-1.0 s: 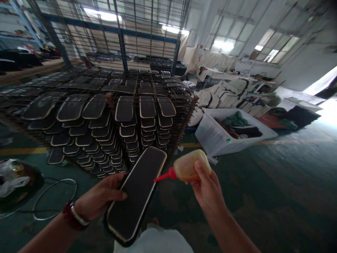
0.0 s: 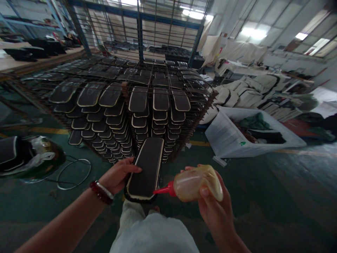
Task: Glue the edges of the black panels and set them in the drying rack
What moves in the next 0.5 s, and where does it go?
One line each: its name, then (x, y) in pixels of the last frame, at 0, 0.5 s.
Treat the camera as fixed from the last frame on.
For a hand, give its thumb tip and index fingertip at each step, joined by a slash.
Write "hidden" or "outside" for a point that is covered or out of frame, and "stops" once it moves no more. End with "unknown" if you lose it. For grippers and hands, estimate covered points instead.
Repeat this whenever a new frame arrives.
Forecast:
glue squeeze bottle with red nozzle: (195, 183) (189, 153)
black panel with white edging: (146, 169) (155, 170)
left hand: (143, 172)/(146, 163) (151, 176)/(153, 164)
right hand: (203, 186)/(202, 168) (197, 150)/(192, 148)

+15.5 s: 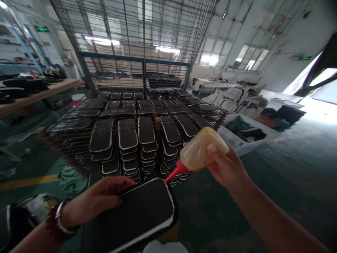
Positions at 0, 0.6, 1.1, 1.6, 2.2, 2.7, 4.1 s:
glue squeeze bottle with red nozzle: (201, 150) (180, 152) (181, 158) (185, 170) (190, 166) (180, 180) (172, 212)
black panel with white edging: (132, 216) (112, 217) (107, 226) (104, 228) (110, 218) (109, 224) (98, 229)
left hand: (123, 205)/(136, 187) (107, 202)/(122, 187) (104, 209)/(121, 194) (100, 211)/(116, 193) (106, 208)/(114, 190) (108, 209)/(114, 189) (76, 234)/(66, 233)
right hand: (208, 145)/(201, 138) (184, 145)/(182, 141) (184, 152)/(182, 147) (190, 163)/(186, 157) (195, 159)/(192, 158) (184, 175)/(184, 169) (178, 212)/(179, 189)

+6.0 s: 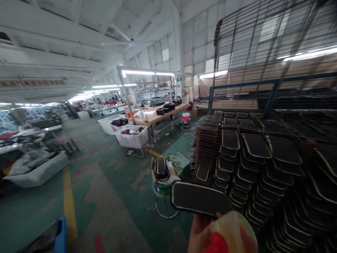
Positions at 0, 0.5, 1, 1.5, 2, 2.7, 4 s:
glue squeeze bottle with red nozzle: hidden hidden hidden (285, 190) (288, 200) (274, 235) (253, 227)
black panel with white edging: (201, 200) (201, 221) (190, 220) (198, 228) (198, 227) (201, 232) (204, 226)
left hand: (210, 223)/(207, 210) (178, 219)/(183, 216) (182, 231)/(187, 213) (188, 237)/(189, 217) (188, 232)/(195, 220) (192, 235)/(194, 221) (200, 235)/(198, 217)

